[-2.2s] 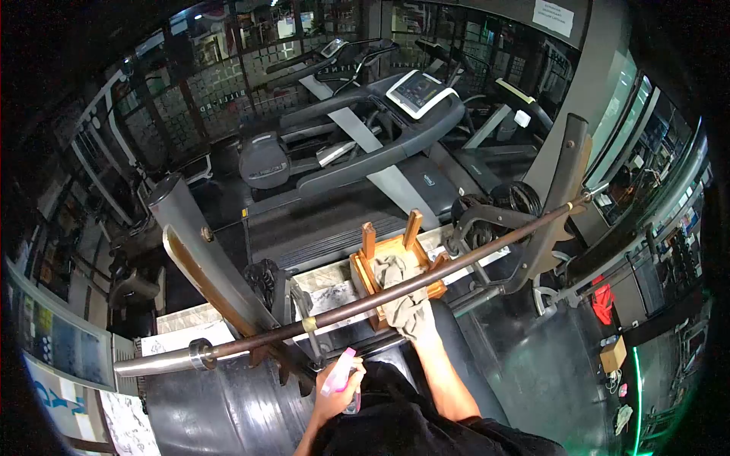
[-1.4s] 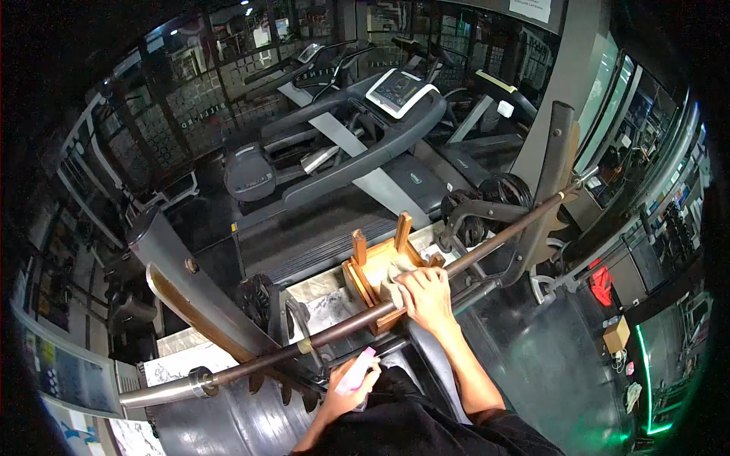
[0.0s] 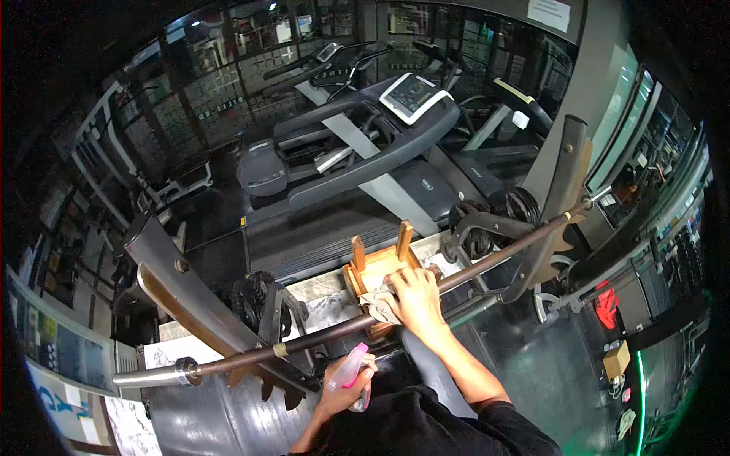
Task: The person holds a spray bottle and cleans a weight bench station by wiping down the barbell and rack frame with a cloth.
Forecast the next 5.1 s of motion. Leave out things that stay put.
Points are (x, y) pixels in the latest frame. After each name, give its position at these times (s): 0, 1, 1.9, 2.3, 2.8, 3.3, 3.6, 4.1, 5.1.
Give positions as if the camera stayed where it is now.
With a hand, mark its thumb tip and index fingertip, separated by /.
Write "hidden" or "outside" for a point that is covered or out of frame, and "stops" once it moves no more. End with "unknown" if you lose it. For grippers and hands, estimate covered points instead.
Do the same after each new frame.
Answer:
clear spray bottle with pink nozzle: (350, 368) (345, 376) (341, 394) (345, 384) (334, 386) (340, 386) (348, 385) (357, 381) (344, 385)
beige cleaning cloth: (382, 303) (393, 323) (394, 337) (395, 303) (394, 328) (391, 315) (398, 340) (380, 303) (389, 334)
left hand: (371, 366)/(372, 358) (367, 374)/(365, 368) (363, 389)/(360, 380) (368, 382)/(366, 372) (356, 381)/(353, 373) (362, 382)/(358, 376) (369, 381)/(367, 373) (377, 379)/(375, 371) (362, 382)/(360, 375)
right hand: (384, 295)/(391, 277) (404, 331)/(394, 317) (402, 318)/(390, 316) (402, 310)/(404, 294) (400, 334)/(394, 319) (401, 297)/(395, 302) (401, 326)/(393, 329) (381, 302)/(391, 291) (394, 327)/(397, 331)

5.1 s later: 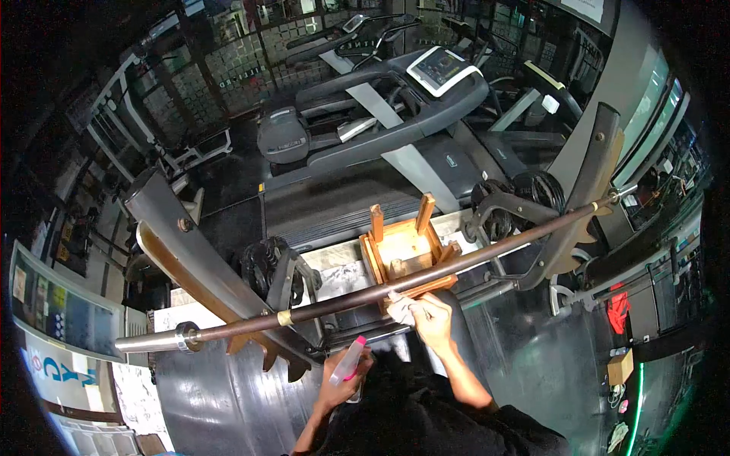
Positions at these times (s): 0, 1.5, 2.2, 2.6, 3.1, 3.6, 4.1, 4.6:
clear spray bottle with pink nozzle: (349, 361) (349, 352) (358, 351) (371, 350) (364, 352) (358, 353) (353, 353) (361, 357)
beige cleaning cloth: (403, 309) (427, 275) (446, 267) (387, 309) (405, 282) (411, 276) (438, 305) (421, 317)
left hand: (369, 359)/(367, 351) (372, 353)/(368, 342) (381, 351)/(380, 340) (394, 350)/(393, 343) (386, 354)/(387, 344) (383, 355)/(383, 344) (378, 353)/(376, 341) (383, 356)/(381, 345)
right hand: (409, 302)/(412, 307) (435, 292)/(436, 266) (453, 284)/(447, 265) (406, 317)/(393, 305) (420, 298)/(412, 279) (425, 291)/(422, 273) (443, 294)/(435, 293) (426, 305)/(417, 298)

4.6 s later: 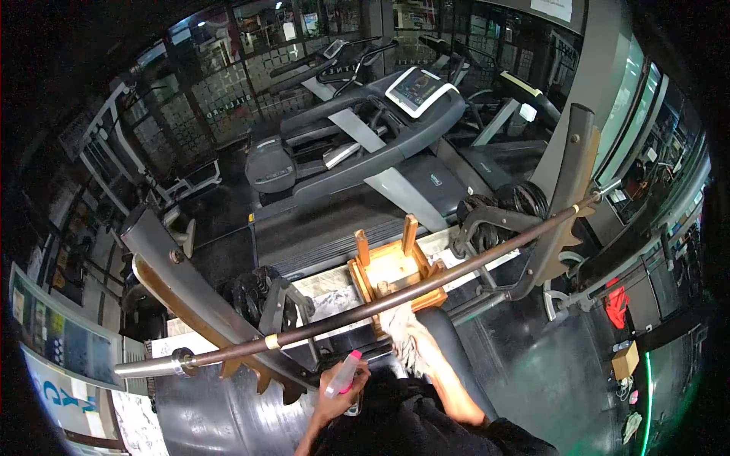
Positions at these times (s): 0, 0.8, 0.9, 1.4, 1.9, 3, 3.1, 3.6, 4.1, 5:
clear spray bottle with pink nozzle: (344, 375) (361, 382) (361, 383) (351, 418) (380, 455) (388, 403) (391, 393) (390, 372) (394, 356) (379, 342)
beige cleaning cloth: (403, 335) (398, 313) (423, 292) (377, 331) (443, 375) (477, 259) (458, 266) (463, 255) (445, 266) (430, 278)
left hand: (366, 374)/(364, 363) (381, 380)/(378, 375) (381, 382)/(378, 377) (372, 414)/(370, 407) (397, 451)/(397, 445) (408, 396)/(404, 389) (412, 388)/(407, 381) (410, 366)/(408, 361) (413, 350)/(413, 346) (399, 336)/(400, 333)
right hand: (407, 323)/(398, 318) (412, 315)/(403, 303) (429, 301)/(424, 286) (387, 331)/(380, 316) (462, 361)/(432, 358) (473, 276)/(465, 262) (459, 284)/(449, 270) (468, 269)/(461, 255) (455, 270)/(446, 255) (439, 296)/(428, 281)

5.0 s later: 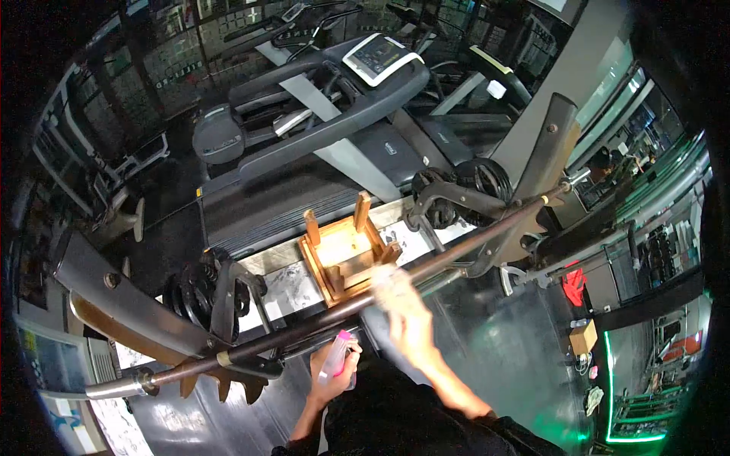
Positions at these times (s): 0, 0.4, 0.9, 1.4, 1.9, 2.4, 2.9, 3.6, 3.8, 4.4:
clear spray bottle with pink nozzle: (335, 357) (326, 368) (320, 372) (332, 373) (379, 369) (421, 361) (472, 355) (496, 335) (491, 344) (487, 358)
beige cleaning cloth: (388, 285) (425, 271) (402, 281) (393, 282) (365, 303) (404, 277) (460, 274) (496, 273) (441, 258) (457, 269)
left hand: (356, 350)/(357, 346) (347, 360)/(347, 355) (341, 365)/(342, 361) (353, 363)/(352, 356) (394, 356)/(389, 347) (433, 347)/(422, 337) (479, 340)/(471, 334) (500, 319)/(491, 314) (494, 330)/(485, 325) (491, 343)/(482, 341)
right hand: (398, 304)/(385, 288) (440, 298)/(428, 272) (425, 301)/(410, 279) (422, 302)/(404, 280) (392, 317)/(371, 298) (415, 283)/(405, 272) (472, 275)/(461, 268) (495, 272)/(487, 259) (450, 258)/(438, 251) (469, 268)/(461, 263)

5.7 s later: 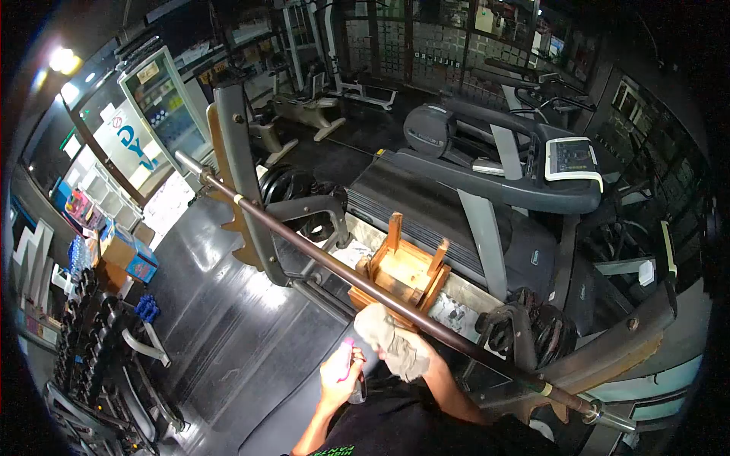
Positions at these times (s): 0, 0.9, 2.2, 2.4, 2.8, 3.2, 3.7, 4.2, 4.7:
clear spray bottle with pink nozzle: (342, 361) (325, 384) (347, 393) (344, 390) (349, 390) (340, 395) (343, 389) (337, 388) (337, 378)
beige cleaning cloth: (389, 340) (370, 288) (424, 316) (452, 308) (423, 308) (413, 296) (420, 326) (422, 338) (416, 323)
left hand: (360, 357)/(359, 350) (341, 382)/(341, 372) (365, 394)/(365, 382) (361, 392)/(363, 381) (368, 391)/(368, 379) (357, 396)/(357, 386) (359, 390)/(359, 380) (355, 389)/(354, 377) (354, 380)/(353, 369)
right hand: (393, 325)/(380, 327) (387, 309)/(381, 291) (443, 331)/(440, 319) (459, 314)/(459, 299) (422, 310)/(426, 305) (419, 308)/(426, 293) (437, 325)/(437, 298) (437, 333)/(436, 313) (423, 335)/(423, 305)

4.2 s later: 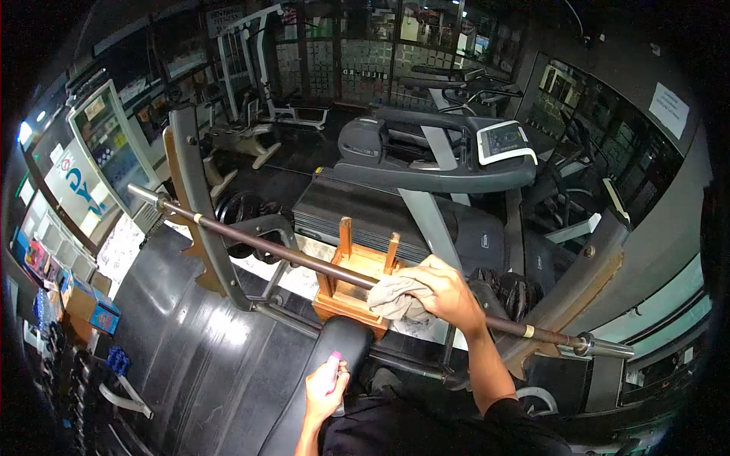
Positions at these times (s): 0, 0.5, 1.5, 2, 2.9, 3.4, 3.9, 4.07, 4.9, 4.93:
clear spray bottle with pink nozzle: (330, 375) (327, 365) (325, 355) (322, 362) (326, 356) (338, 365) (344, 376) (351, 376) (367, 375) (369, 374)
beige cleaning cloth: (398, 295) (388, 290) (354, 329) (318, 290) (398, 307) (402, 295) (382, 287) (386, 287) (400, 294) (406, 299)
left hand: (348, 372)/(343, 360) (344, 363)/(340, 352) (343, 351)/(342, 341) (339, 358)/(338, 350) (341, 353)/(342, 344) (354, 362)/(353, 352) (361, 373)/(360, 364) (369, 372)/(367, 362) (385, 373)/(384, 362) (386, 372)/(385, 362)
right hand: (411, 288)/(405, 269) (397, 300)/(391, 271) (363, 334)/(357, 325) (331, 283)/(318, 275) (417, 299)/(420, 279) (408, 295)/(404, 275) (395, 291)/(388, 271) (403, 298)/(391, 280) (413, 304)/(402, 291) (418, 308)/(407, 295)

